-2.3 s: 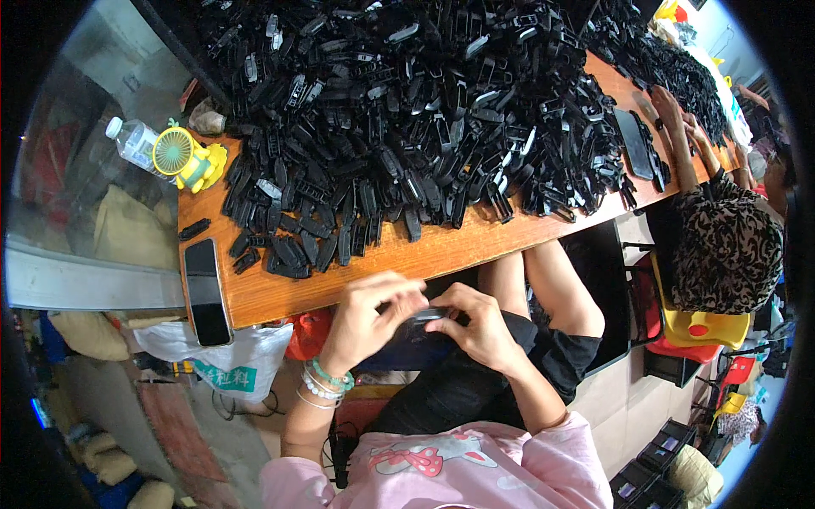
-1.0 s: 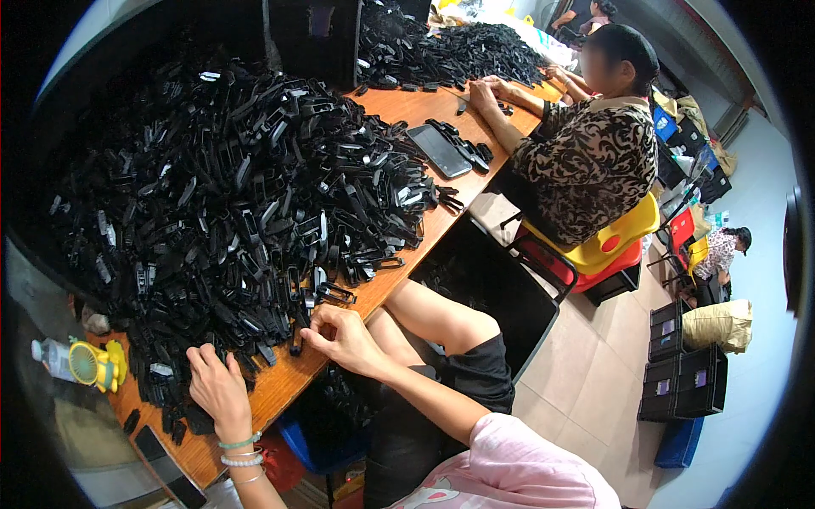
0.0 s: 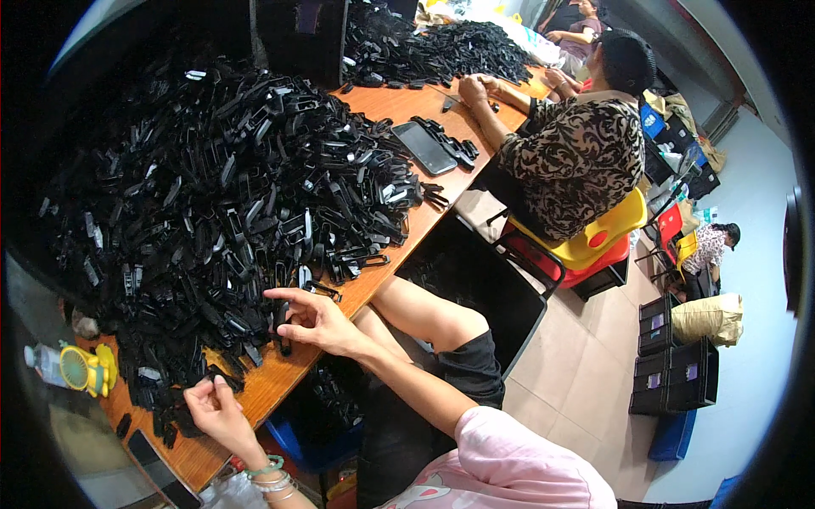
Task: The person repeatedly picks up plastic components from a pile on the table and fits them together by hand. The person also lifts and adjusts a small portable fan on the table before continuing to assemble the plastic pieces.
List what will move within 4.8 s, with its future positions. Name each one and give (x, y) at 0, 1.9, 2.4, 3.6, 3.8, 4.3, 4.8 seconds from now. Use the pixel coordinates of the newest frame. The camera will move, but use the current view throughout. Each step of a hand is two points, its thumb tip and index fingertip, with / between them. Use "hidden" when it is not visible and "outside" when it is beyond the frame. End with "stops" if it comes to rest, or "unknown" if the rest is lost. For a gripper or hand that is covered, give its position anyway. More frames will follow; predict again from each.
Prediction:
black plastic slotted frame: (281, 326) (285, 364) (304, 387) (294, 399) (305, 408) hidden hidden
black plastic cover piece: (224, 378) (290, 400) (290, 397) (286, 402) (297, 409) hidden hidden
black plastic slotted frame: hidden hidden (276, 344) (276, 344) (276, 344) (287, 345) (304, 337)
black plastic cover piece: hidden hidden (229, 384) (229, 384) (229, 384) (236, 379) (285, 388)
left hand: (215, 376)/(210, 382) (297, 401)/(285, 388) (299, 401)/(283, 389) (298, 406)/(283, 385) (298, 419)/(289, 395) (234, 387)/(228, 366) (292, 399)/(280, 380)
right hand: (278, 333)/(265, 290) (297, 358)/(270, 352) (316, 393)/(285, 380) (315, 403)/(278, 382) (315, 413)/(300, 390) (294, 352)/(292, 332) (324, 340)/(311, 321)

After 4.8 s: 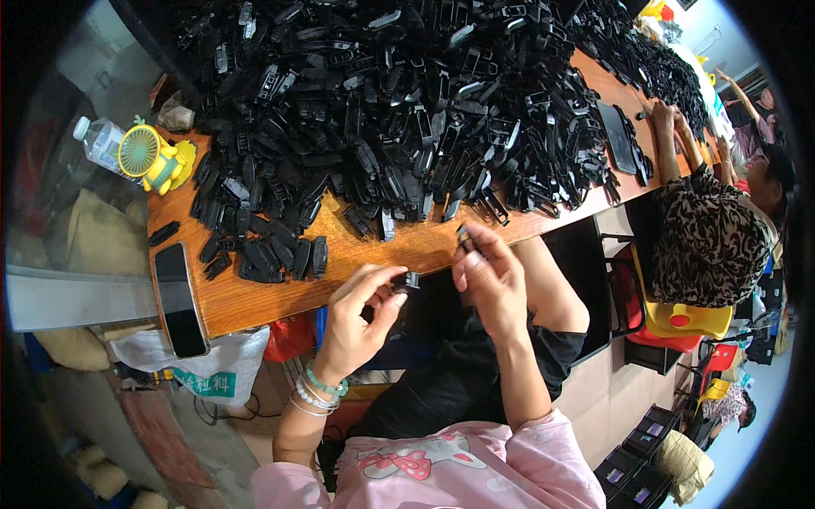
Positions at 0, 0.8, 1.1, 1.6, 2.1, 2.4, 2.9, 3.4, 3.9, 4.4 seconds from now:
black plastic slotted frame: (467, 242) (428, 290) (416, 283) (402, 309) hidden hidden hidden hidden hidden hidden
black plastic cover piece: (404, 281) (411, 291) (397, 278) (386, 303) hidden hidden hidden hidden hidden hidden
black plastic slotted frame: (495, 210) (495, 210) (495, 210) (495, 210) (495, 210) (490, 210) (490, 216) (415, 290) (439, 285) (428, 284)
black plastic cover piece: (318, 256) (318, 256) (318, 256) (318, 256) (318, 256) (335, 221) (332, 237) (382, 283) (414, 282) (414, 281)
left hand: (395, 294)/(396, 269) (412, 297)/(405, 282) (396, 288)/(394, 279) (377, 307)/(376, 287) (354, 285)/(351, 275) (345, 232)/(353, 215) (326, 243)/(324, 231) (386, 292)/(389, 269) (414, 294)/(413, 271) (415, 294)/(404, 271)
right hand: (468, 254)/(462, 228) (424, 305)/(425, 272) (405, 300)/(407, 259) (382, 318)/(387, 289) (439, 265)/(445, 256) (487, 216)/(496, 214) (474, 226)/(506, 195) (418, 298)/(407, 255) (438, 294)/(429, 255) (429, 301)/(422, 263)

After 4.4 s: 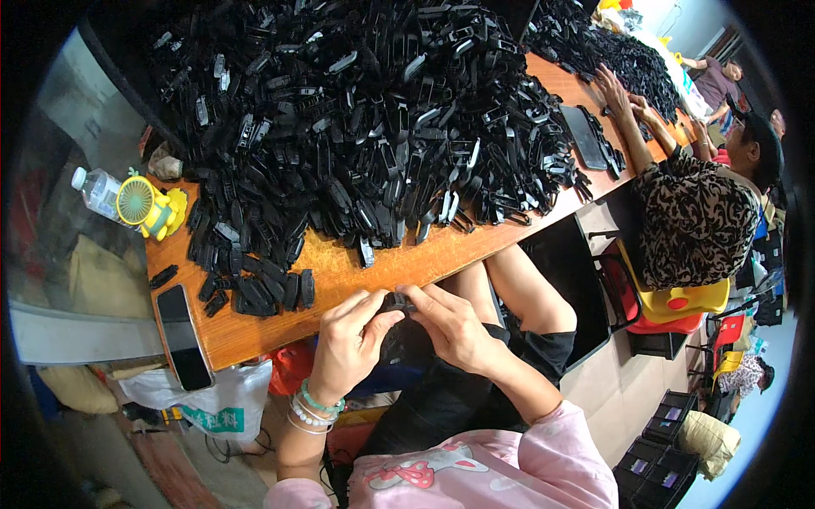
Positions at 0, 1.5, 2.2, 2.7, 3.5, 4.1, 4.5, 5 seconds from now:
black plastic cover piece: (306, 288) (329, 289) (378, 304) (385, 314) hidden hidden hidden hidden
black plastic slotted frame: hidden (440, 232) (400, 306) (402, 315) hidden hidden hidden hidden
black plastic cover piece: (365, 252) (365, 252) (365, 252) (365, 252) (346, 267) (384, 303) (391, 303) (383, 309)
black plastic slotted frame: hidden hidden hidden hidden (403, 254) (405, 300) (407, 300) (397, 309)
left hand: (395, 314)/(384, 294) (339, 302)/(323, 292) (380, 315)/(375, 298) (392, 320)/(394, 304) (353, 276)/(344, 285) (387, 316)/(379, 299) (393, 314)/(383, 294) (396, 313)/(389, 288)
right hand: (412, 319)/(399, 284) (430, 232)/(442, 230) (400, 325)/(393, 293) (398, 331)/(401, 299) (417, 255)/(410, 244) (408, 311)/(394, 275) (412, 313)/(400, 282) (401, 326)/(394, 288)

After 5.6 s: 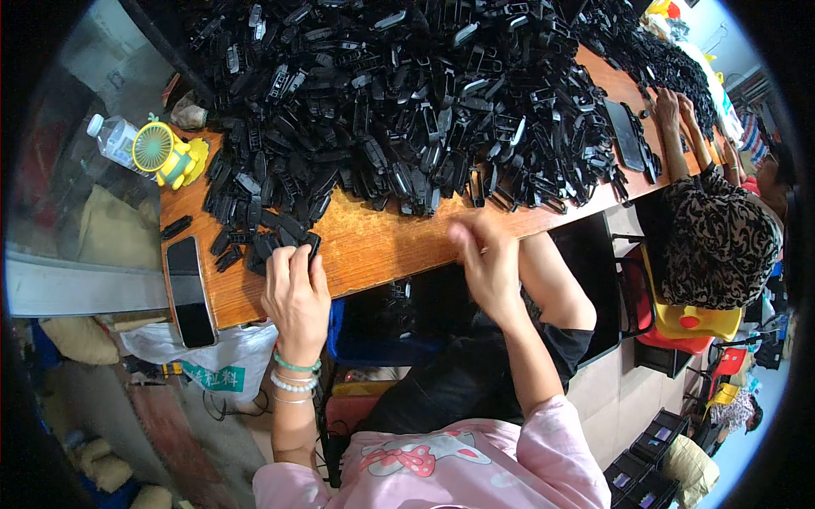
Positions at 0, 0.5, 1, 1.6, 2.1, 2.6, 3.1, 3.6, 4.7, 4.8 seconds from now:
black plastic cover piece: (309, 247) (344, 252) (404, 265) (404, 272) (411, 296) hidden hidden hidden hidden hidden
black plastic slotted frame: hidden (480, 188) (433, 245) (419, 274) (420, 298) hidden hidden hidden hidden hidden
black plastic slotted frame: hidden hidden (479, 187) (479, 187) (479, 187) (475, 184) (488, 187) (468, 230) (416, 296) (415, 305)
black plastic cover piece: hidden hidden hidden hidden hidden hidden hidden (319, 193) (408, 294) (407, 303)
bunch of black plastic covers: (270, 244) (270, 244) (270, 244) (270, 244) (270, 244) (283, 234) (320, 231) (328, 237) stops
left hand: (314, 256)/(307, 248) (332, 256)/(330, 252) (404, 276)/(402, 257) (407, 280)/(396, 267) (411, 309)/(418, 277) (325, 246)/(292, 201) (342, 211)/(332, 184) (321, 192)/(313, 187) (409, 304)/(407, 276) (406, 314)/(407, 286)
right hand: (450, 232)/(453, 222) (471, 200)/(480, 187) (453, 240)/(427, 226) (423, 288)/(416, 260) (417, 310)/(423, 288) (479, 210)/(481, 201) (485, 199)/(495, 195) (478, 230)/(470, 206) (418, 309)/(419, 273) (416, 316)/(422, 291)

